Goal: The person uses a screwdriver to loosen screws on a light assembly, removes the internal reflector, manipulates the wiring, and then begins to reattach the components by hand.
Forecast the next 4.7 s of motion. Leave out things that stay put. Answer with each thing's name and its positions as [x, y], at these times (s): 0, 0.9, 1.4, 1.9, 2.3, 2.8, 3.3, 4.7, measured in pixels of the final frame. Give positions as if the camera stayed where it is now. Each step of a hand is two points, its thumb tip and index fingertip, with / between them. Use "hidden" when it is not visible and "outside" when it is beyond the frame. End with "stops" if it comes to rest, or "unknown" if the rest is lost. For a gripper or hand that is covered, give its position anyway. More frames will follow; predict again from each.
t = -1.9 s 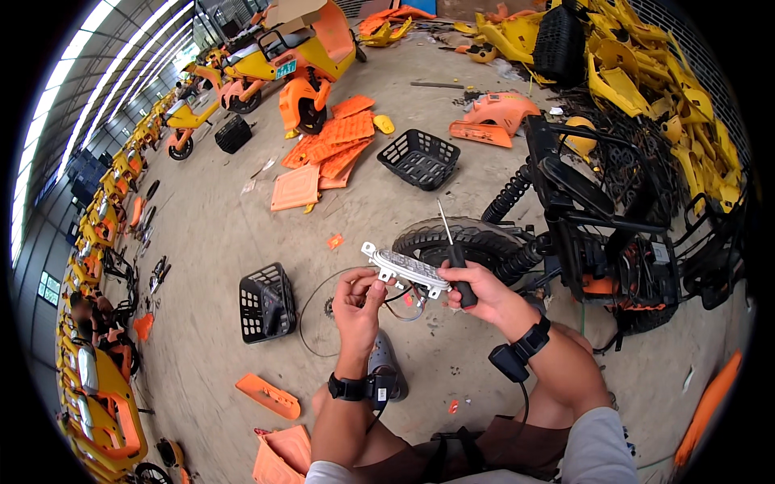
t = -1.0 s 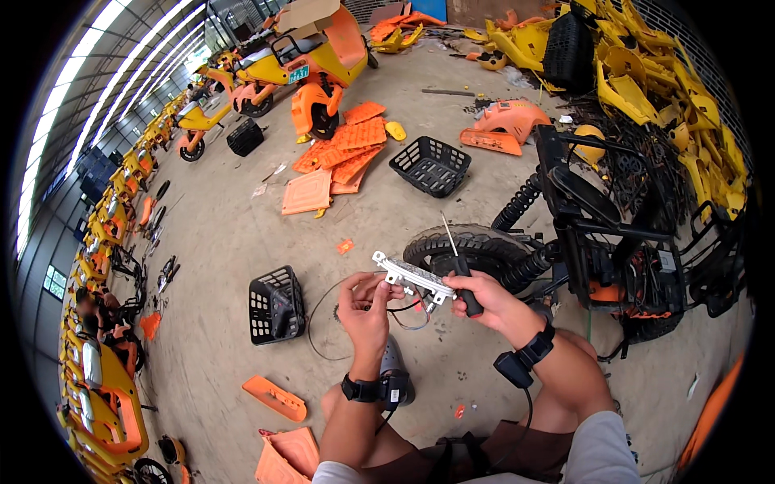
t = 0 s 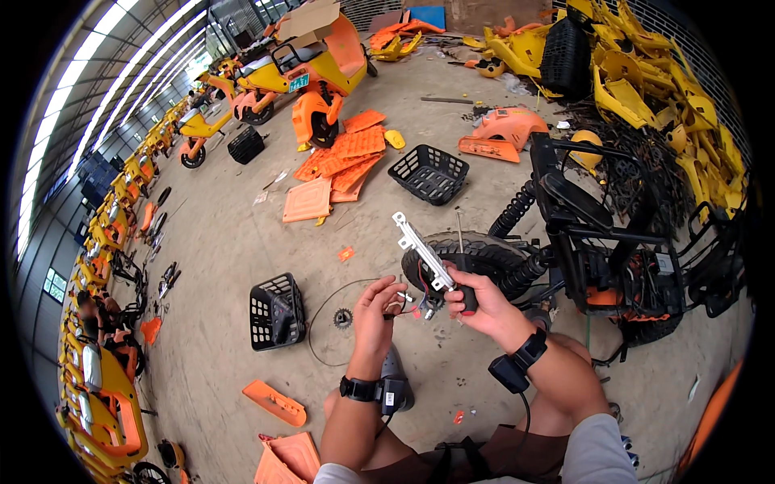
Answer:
white LED light assembly with wires: [425, 252] [435, 234] [432, 240] [423, 269] [409, 281] stops
black-handled screwdriver: [465, 264] [474, 251] [476, 251] [470, 262] [455, 274] [456, 269] [460, 261] [463, 254]
left hand: [389, 290]/[393, 278] [429, 307]/[422, 284] [426, 289]/[425, 281] [398, 286]/[401, 278] [388, 289]/[390, 284] [384, 289]/[377, 280] [391, 289]/[384, 279] [370, 282]/[372, 280]
right hand: [454, 270]/[446, 266] [466, 256]/[458, 251] [466, 257]/[459, 256] [458, 272]/[457, 274] [445, 281]/[444, 287] [443, 281]/[442, 285] [441, 283]/[445, 282] [440, 281]/[445, 276]

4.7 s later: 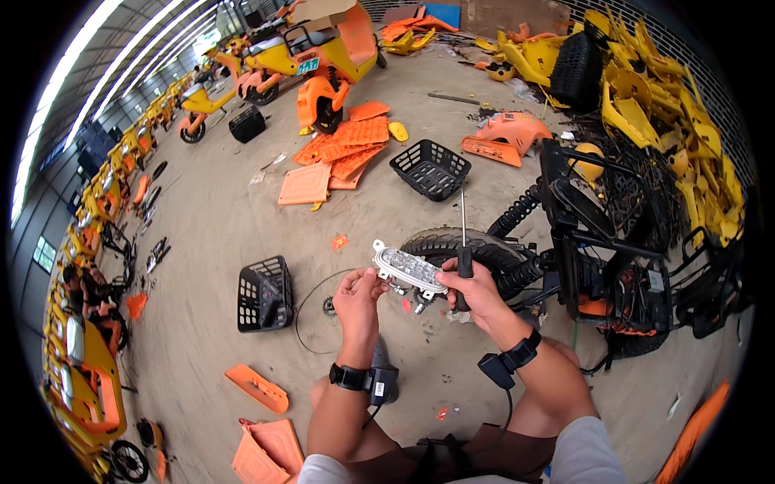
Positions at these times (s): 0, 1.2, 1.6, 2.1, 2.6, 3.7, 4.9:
black-handled screwdriver: [464, 250] [461, 264] [461, 267] [463, 263] [462, 267] [459, 261] [461, 256]
left hand: [368, 271]/[369, 269] [382, 273]/[386, 267] [383, 276]/[383, 271] [392, 280]/[388, 274] [387, 273]/[376, 261] [388, 278]/[375, 263] [385, 279]/[375, 264]

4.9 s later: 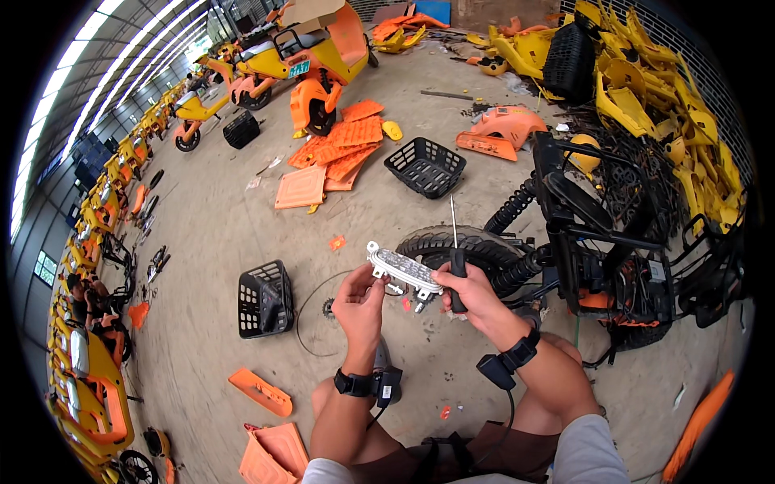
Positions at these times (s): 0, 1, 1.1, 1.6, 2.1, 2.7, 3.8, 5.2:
white LED light assembly with wires: [404, 269] [402, 270] [403, 271] [403, 271] [404, 270] [403, 271] [413, 239] [400, 252]
left hand: [380, 280]/[370, 265] [377, 280]/[363, 267] [377, 279]/[363, 268] [371, 276]/[359, 266] [371, 279]/[354, 263] [364, 284]/[356, 263] [402, 287]/[391, 270] [412, 292]/[402, 278]
right hand: [435, 273]/[438, 276] [430, 277]/[437, 277] [430, 277]/[437, 277] [431, 276]/[438, 276] [431, 275]/[437, 276] [431, 276]/[437, 276] [442, 263]/[432, 253] [423, 272]/[419, 262]

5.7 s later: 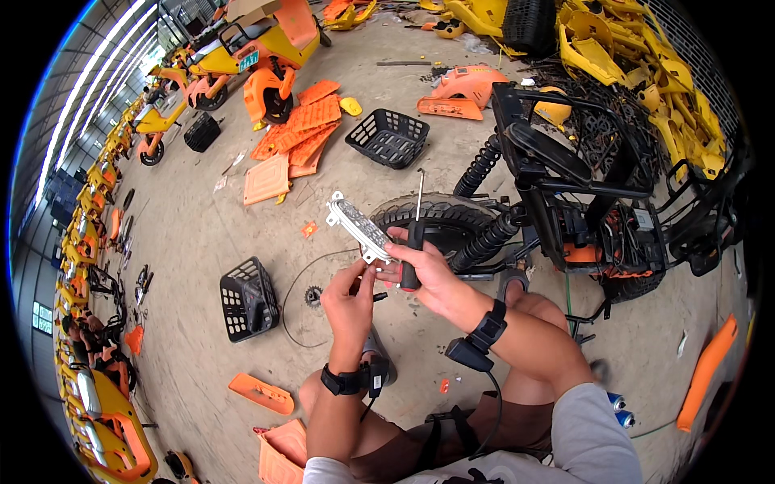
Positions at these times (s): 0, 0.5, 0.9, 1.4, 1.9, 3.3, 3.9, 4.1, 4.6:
white LED light assembly with wires: [361, 229] [365, 236] [357, 256] [353, 255] [362, 244] [366, 241] [390, 217] [384, 225] [377, 230]
black-handled screwdriver: [415, 229] [415, 226] [406, 239] [405, 240] [421, 226] [442, 221] [440, 238] [441, 230] [444, 225]
left hand: [371, 272]/[365, 262] [340, 264]/[346, 257] [336, 269]/[343, 265] [338, 271]/[346, 270] [345, 266]/[351, 265] [375, 270]/[374, 266] [392, 263]/[389, 257] [393, 262]/[390, 256] [369, 260]/[362, 252]
right hand: [390, 244]/[389, 234] [403, 244]/[393, 239] [399, 260]/[386, 258] [396, 260]/[388, 255] [395, 260]/[398, 237] [409, 245]/[407, 224] [428, 233]/[419, 240] [425, 231]/[414, 238] [413, 242]/[417, 223]

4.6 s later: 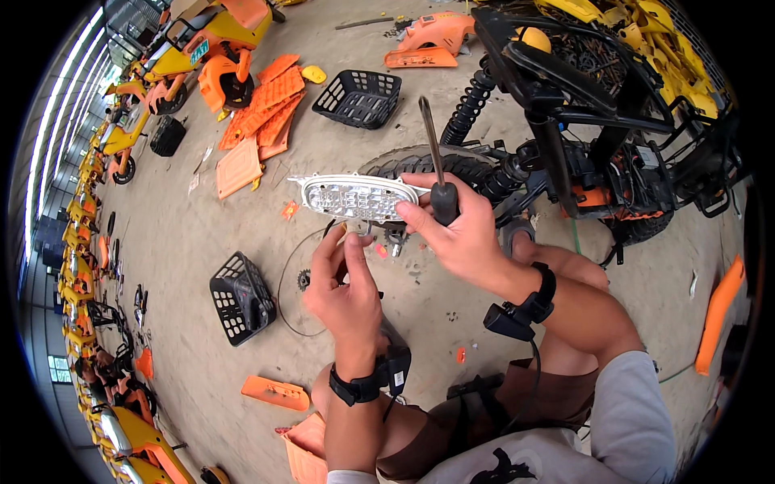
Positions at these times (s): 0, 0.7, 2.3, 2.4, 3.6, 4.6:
white LED light assembly with wires: [357, 198] [349, 220] hidden hidden [384, 227] [364, 215]
black-handled screwdriver: [441, 179] [412, 210] [389, 235] [390, 235] [443, 184] [445, 178]
left hand: [353, 238]/[344, 230] [339, 235]/[337, 234] [361, 243]/[374, 246] [363, 243]/[376, 246] [354, 254]/[357, 249] [333, 252]/[337, 257]
right hand: [404, 207]/[406, 181] [392, 228]/[392, 198] [389, 255]/[385, 231] [390, 253]/[387, 231] [412, 210]/[410, 188] [406, 204]/[411, 177]

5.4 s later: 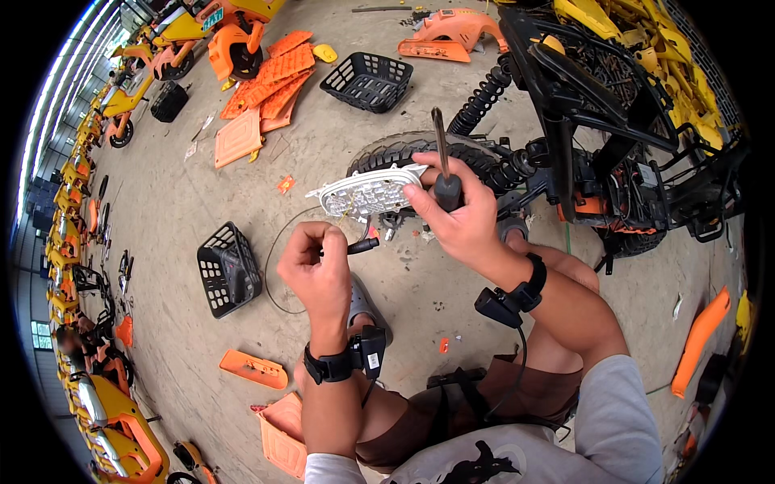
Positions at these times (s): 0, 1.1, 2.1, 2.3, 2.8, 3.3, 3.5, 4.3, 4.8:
black-handled screwdriver: [446, 175] [433, 182] [430, 184] [429, 184] [427, 186] [430, 181] stops

